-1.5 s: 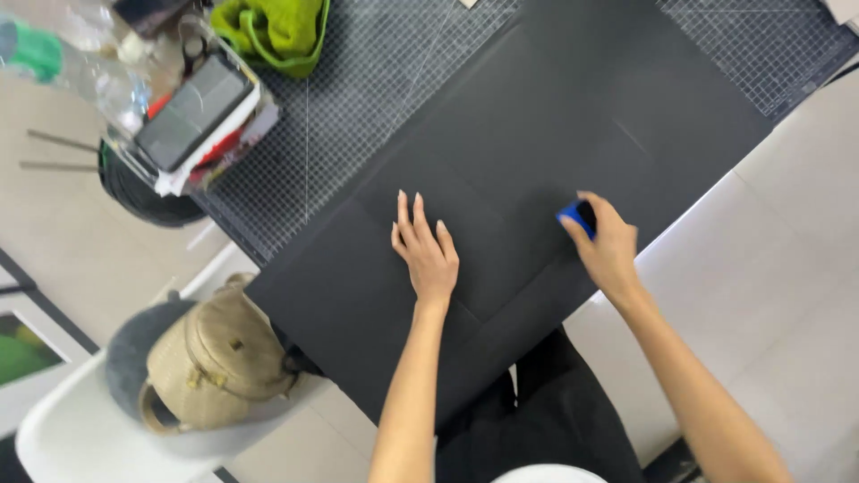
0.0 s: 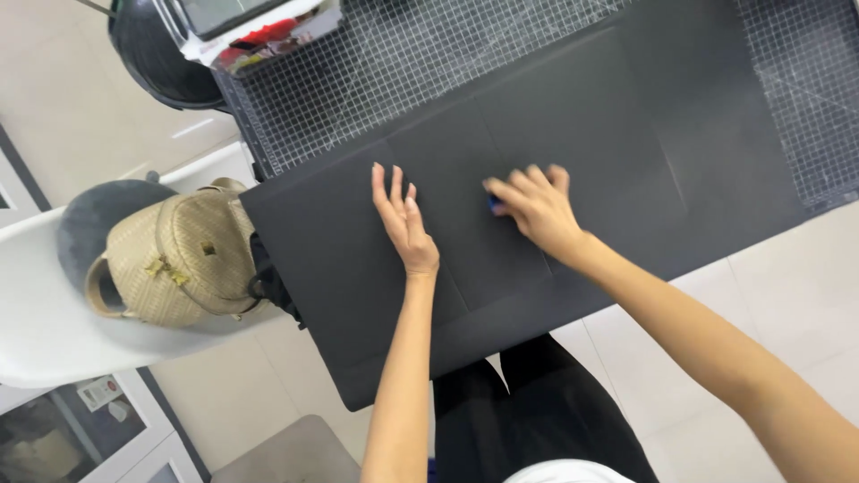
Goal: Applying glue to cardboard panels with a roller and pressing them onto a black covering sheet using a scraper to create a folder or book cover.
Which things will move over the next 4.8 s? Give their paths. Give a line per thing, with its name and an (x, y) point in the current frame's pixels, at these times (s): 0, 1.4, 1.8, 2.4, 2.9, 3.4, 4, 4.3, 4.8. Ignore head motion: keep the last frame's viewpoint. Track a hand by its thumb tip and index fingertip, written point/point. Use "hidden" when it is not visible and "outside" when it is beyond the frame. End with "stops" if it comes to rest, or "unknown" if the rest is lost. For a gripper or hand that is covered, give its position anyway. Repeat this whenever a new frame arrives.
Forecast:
blue and black scraper: (499, 204) (343, 146) (532, 202) (512, 202) (515, 210) (512, 208) (521, 194) (530, 204) (616, 38)
left hand: (406, 200)/(374, 169) (499, 319)/(494, 279) (294, 236)/(254, 228) (392, 251)/(381, 214) (328, 243)/(308, 226) (327, 257)/(325, 237) (380, 232)/(350, 204) (290, 146)/(255, 131) (409, 168)/(386, 131)
right hand: (489, 204)/(485, 180) (346, 159)/(337, 127) (520, 197)/(536, 167) (497, 203)/(513, 166) (500, 208)/(516, 172) (499, 206)/(513, 171) (509, 198)/(523, 160) (539, 205)/(543, 171) (591, 47)/(617, 23)

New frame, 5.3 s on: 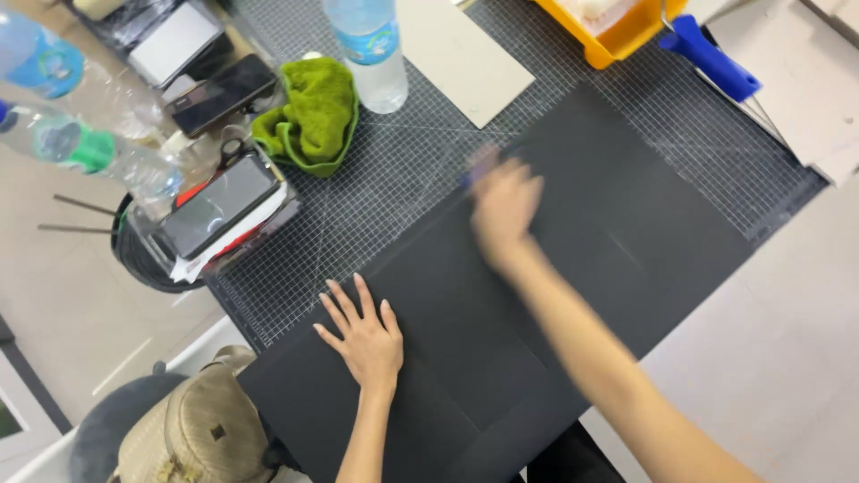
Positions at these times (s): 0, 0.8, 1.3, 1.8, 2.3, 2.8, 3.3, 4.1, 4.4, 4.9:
blue and black scraper: (475, 176) (498, 281) (574, 225) (580, 210) (579, 218) (548, 299) (534, 311) (620, 299) (603, 297) (639, 244)
right hand: (488, 183)/(495, 162) (513, 276)/(512, 254) (578, 229)/(586, 204) (572, 219)/(581, 193) (566, 231)/(574, 211) (556, 299)/(559, 280) (534, 306)/(538, 288) (605, 310)/(616, 306) (603, 305)/(610, 297) (626, 251)/(636, 236)

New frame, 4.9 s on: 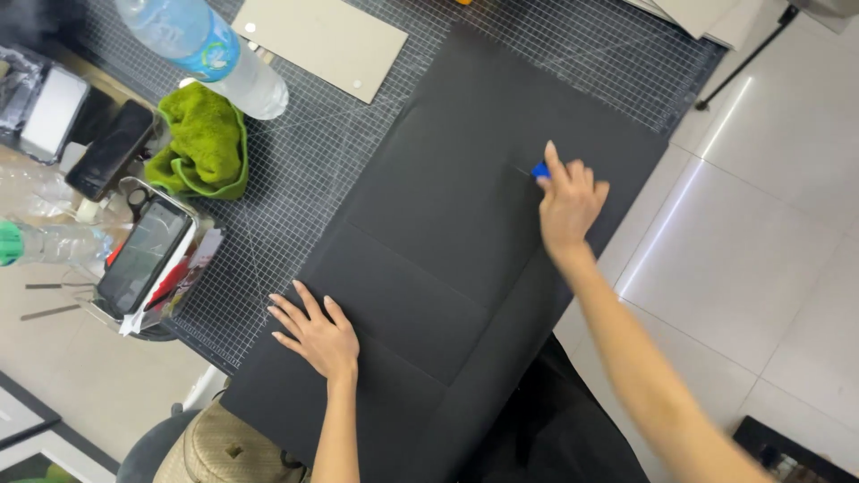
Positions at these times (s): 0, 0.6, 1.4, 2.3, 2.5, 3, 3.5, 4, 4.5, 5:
blue and black scraper: (542, 172) (450, 169) (402, 238) (406, 146) (420, 119) (416, 113) (364, 151) (420, 221) (476, 290) (501, 248)
right hand: (532, 183)/(538, 165) (454, 176)/(450, 151) (412, 229)/(407, 217) (414, 144)/(408, 115) (418, 134)/(412, 104) (414, 129)/(409, 99) (379, 152)/(368, 131) (481, 292)/(461, 289) (477, 287)/(456, 288) (507, 238)/(484, 246)

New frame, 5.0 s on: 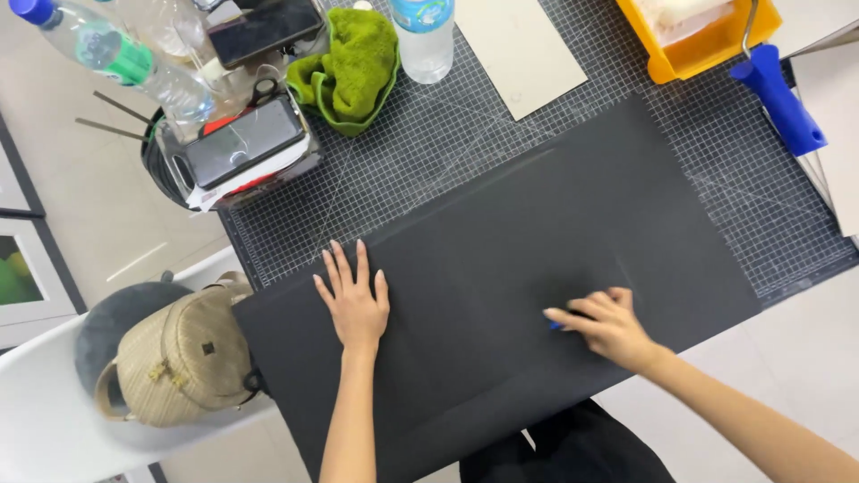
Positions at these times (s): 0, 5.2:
blue and black scraper: (560, 321) outside
black covering sheet with cardboard panels: (494, 295) outside
left hand: (379, 276)/(362, 246) outside
right hand: (570, 315)/(545, 310) outside

